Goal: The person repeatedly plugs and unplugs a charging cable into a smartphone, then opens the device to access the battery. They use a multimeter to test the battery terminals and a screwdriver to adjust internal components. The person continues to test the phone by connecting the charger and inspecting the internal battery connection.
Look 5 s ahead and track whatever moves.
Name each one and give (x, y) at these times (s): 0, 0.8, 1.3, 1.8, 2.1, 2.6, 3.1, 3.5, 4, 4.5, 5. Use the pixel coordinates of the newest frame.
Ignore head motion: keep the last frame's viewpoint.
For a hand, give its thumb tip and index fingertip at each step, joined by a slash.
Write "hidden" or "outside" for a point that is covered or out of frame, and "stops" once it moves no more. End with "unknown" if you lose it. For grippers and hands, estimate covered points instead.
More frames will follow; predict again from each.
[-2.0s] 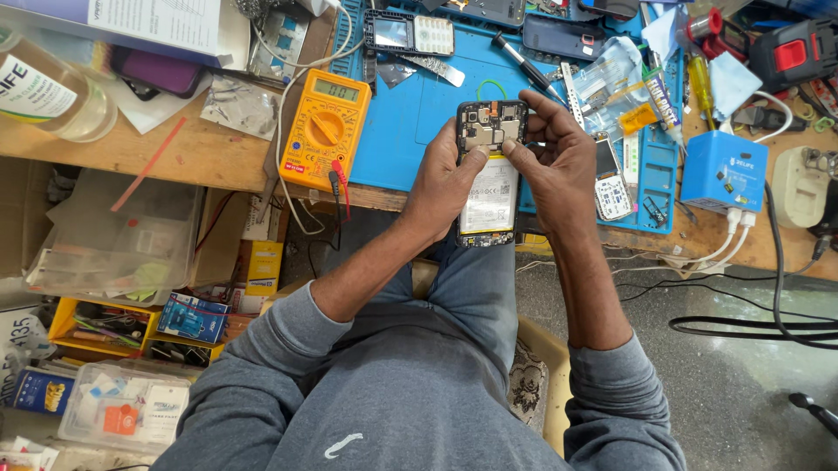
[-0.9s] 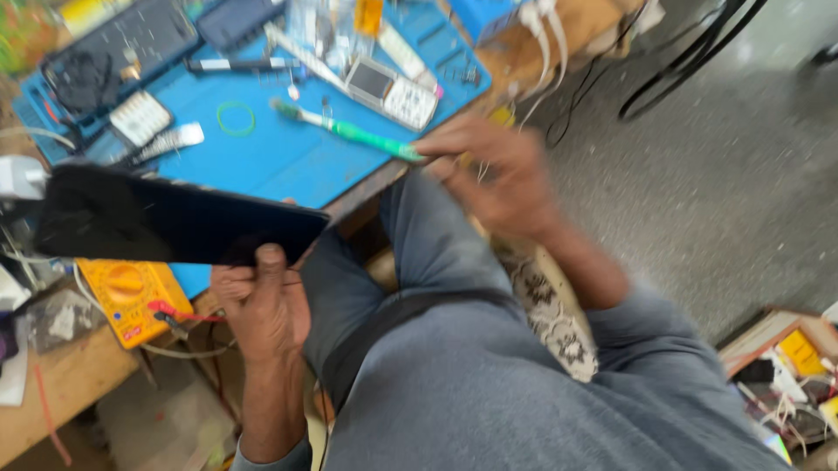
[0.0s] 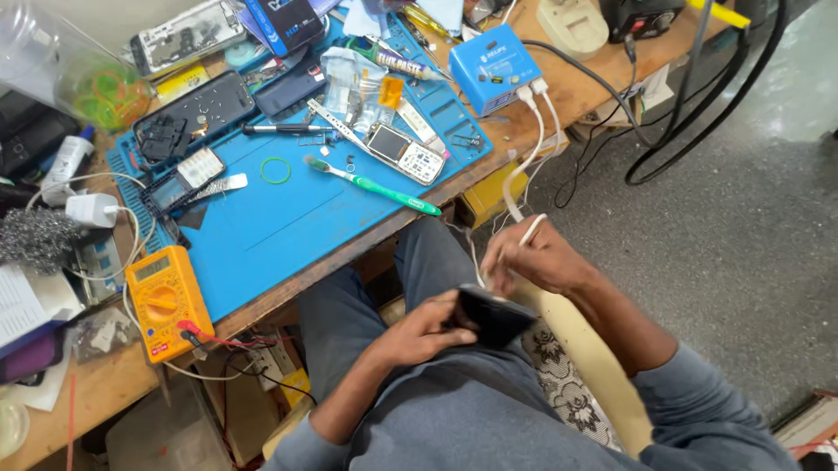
black smartphone with exposed battery: (492, 318) (265, 173) (303, 245) (379, 341) (309, 379) (319, 412) (330, 412) (329, 405) (318, 399) (283, 404) (423, 290)
white multi-head charging cable: (516, 216) (565, 233) (599, 247) (640, 365) (538, 347) (477, 387) (460, 374) (456, 373) (451, 359) (452, 345) (472, 356)
left hand: (474, 338)/(476, 328) (328, 226)/(320, 210) (357, 276)/(352, 258) (410, 368)/(398, 333) (359, 397)/(341, 360) (344, 426)/(353, 404) (350, 424)/(358, 405) (355, 416)/(358, 402) (368, 405)/(360, 390) (354, 412)/(334, 393) (451, 335)/(446, 308)
right hand: (496, 248)/(482, 266) (706, 262)/(691, 259) (811, 283)/(803, 277) outside (533, 319)/(531, 292) (436, 403)/(423, 385) (424, 422)/(408, 409) (419, 420)/(405, 407) (417, 397)/(406, 387) (434, 320)/(428, 290) (460, 344)/(449, 320)

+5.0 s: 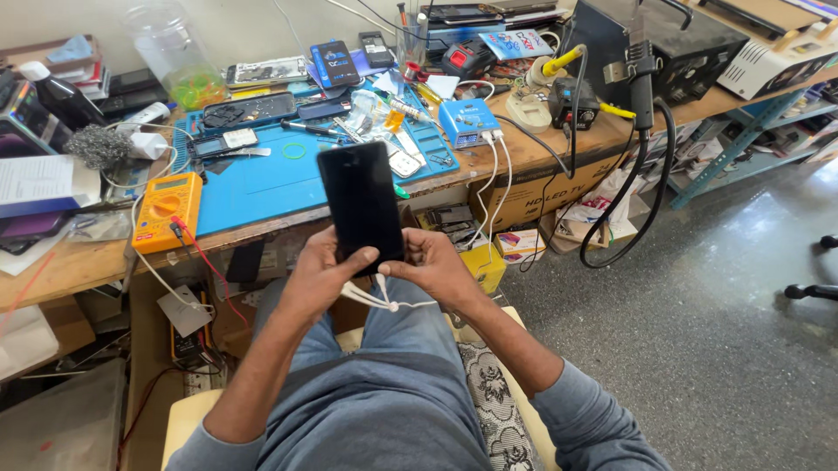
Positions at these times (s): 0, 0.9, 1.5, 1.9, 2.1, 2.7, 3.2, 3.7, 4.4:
black smartphone with exposed battery: (361, 207) (426, 207) (410, 216) (412, 227) (416, 221) (434, 210) (432, 213) (428, 217) (427, 218)
white multi-head charging cable: (394, 306) (448, 285) (444, 288) (438, 305) (439, 304) (449, 295) stops
left hand: (375, 253)/(377, 234) (420, 259)/(404, 264) (397, 197)/(388, 192) (403, 198)/(405, 190) (410, 192)/(412, 183) (434, 174)/(437, 168) (431, 183)/(434, 176) stops
right hand: (382, 270)/(379, 251) (429, 255)/(435, 241) (417, 262)/(426, 242) (417, 269)/(416, 251) (420, 265)/(420, 247) (433, 254)/(431, 240) (432, 257)/(432, 246) stops

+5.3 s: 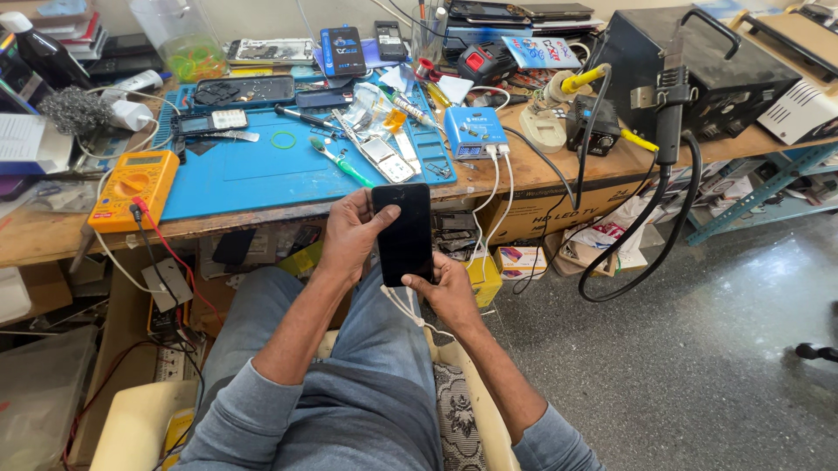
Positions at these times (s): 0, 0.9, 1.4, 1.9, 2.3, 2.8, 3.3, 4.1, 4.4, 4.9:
black smartphone with exposed battery: (403, 234) (405, 235) (400, 237) (399, 240) (399, 238) (399, 239) (400, 239) (411, 315) (410, 315) (413, 325)
white multi-head charging cable: (420, 322) (420, 321) (420, 322) (419, 323) (420, 322) (420, 322) (418, 321) (451, 223) (434, 239) (431, 244)
left hand: (399, 209)/(397, 201) (400, 211)/(396, 205) (405, 215)/(407, 204) (408, 217)/(409, 208) (410, 214)/(406, 203) (411, 217)/(407, 205) (410, 220)/(408, 208) (396, 325)/(387, 308) (393, 336)/(385, 325) (393, 336)/(389, 333)
right hand: (403, 279)/(405, 266) (404, 279)/(406, 263) (402, 280)/(402, 265) (400, 283)/(402, 266) (401, 281)/(403, 265) (402, 282)/(404, 265) (402, 281)/(404, 265) (429, 272)/(443, 275) stops

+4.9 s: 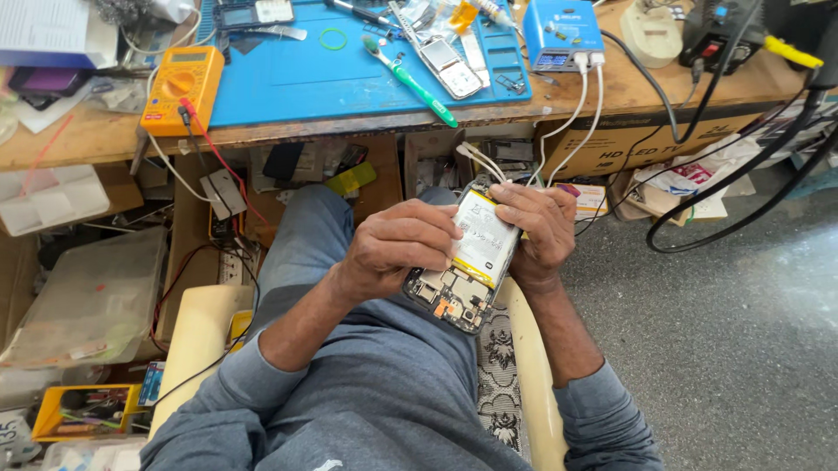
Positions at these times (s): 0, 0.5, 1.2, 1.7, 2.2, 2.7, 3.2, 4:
black smartphone with exposed battery: (469, 258) (460, 182) (499, 147) (481, 151) (491, 147) (478, 156) stops
white multi-head charging cable: (498, 170) (551, 175) (478, 238) (476, 245) (479, 241) (477, 245) stops
left hand: (448, 266)/(445, 264) (457, 190)/(450, 171) (499, 130)/(506, 111) (486, 128)/(487, 116) (499, 125)/(504, 104) (478, 138)/(482, 121) stops
right hand: (487, 207)/(504, 210) (467, 207)/(477, 197) (476, 194)/(484, 174) (469, 202)/(472, 183) (475, 195)/(482, 178) (466, 203)/(471, 192) stops

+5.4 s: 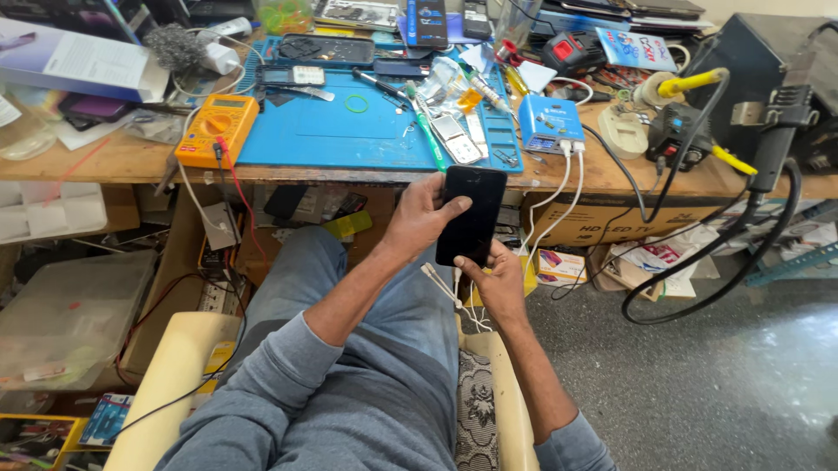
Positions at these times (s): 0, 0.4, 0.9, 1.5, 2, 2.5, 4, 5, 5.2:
black smartphone with exposed battery: (470, 217) (465, 218) (469, 218) (469, 218) (468, 219) (454, 285) (424, 326) stops
white multi-head charging cable: (458, 304) (461, 305) (462, 304) (462, 305) (461, 304) (496, 225) (458, 235) stops
left hand: (471, 200)/(474, 185) (467, 203)/(471, 186) (469, 202)/(472, 187) (468, 204)/(471, 189) (468, 204)/(471, 188) (412, 241)/(444, 239) (427, 263)/(425, 268) stops
right hand: (455, 261)/(461, 246) (454, 263)/(458, 247) (454, 262)/(458, 246) (455, 262)/(458, 246) (455, 262)/(458, 246) (479, 260)/(492, 261) (453, 275)/(450, 275) stops

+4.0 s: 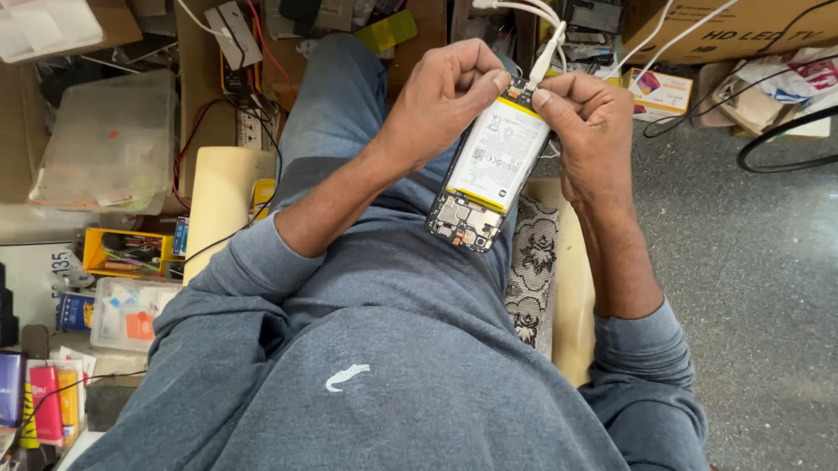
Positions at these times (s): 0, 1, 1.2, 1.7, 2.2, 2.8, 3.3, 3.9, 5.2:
black smartphone with exposed battery: (491, 166) (489, 163) (489, 163) (490, 165) (483, 168) (486, 167) (490, 159) (492, 165) (475, 173)
white multi-head charging cable: (558, 33) (549, 36) (549, 35) (554, 36) (562, 31) (576, 32) (593, 26) (584, 28) (551, 31)
left hand: (505, 79)/(501, 88) (502, 76)/(502, 88) (502, 75)/(502, 88) (503, 78)/(501, 90) (504, 78)/(501, 91) (509, 80)/(508, 91) (510, 82)/(513, 87) (514, 101)/(509, 97) (498, 94)/(487, 93)

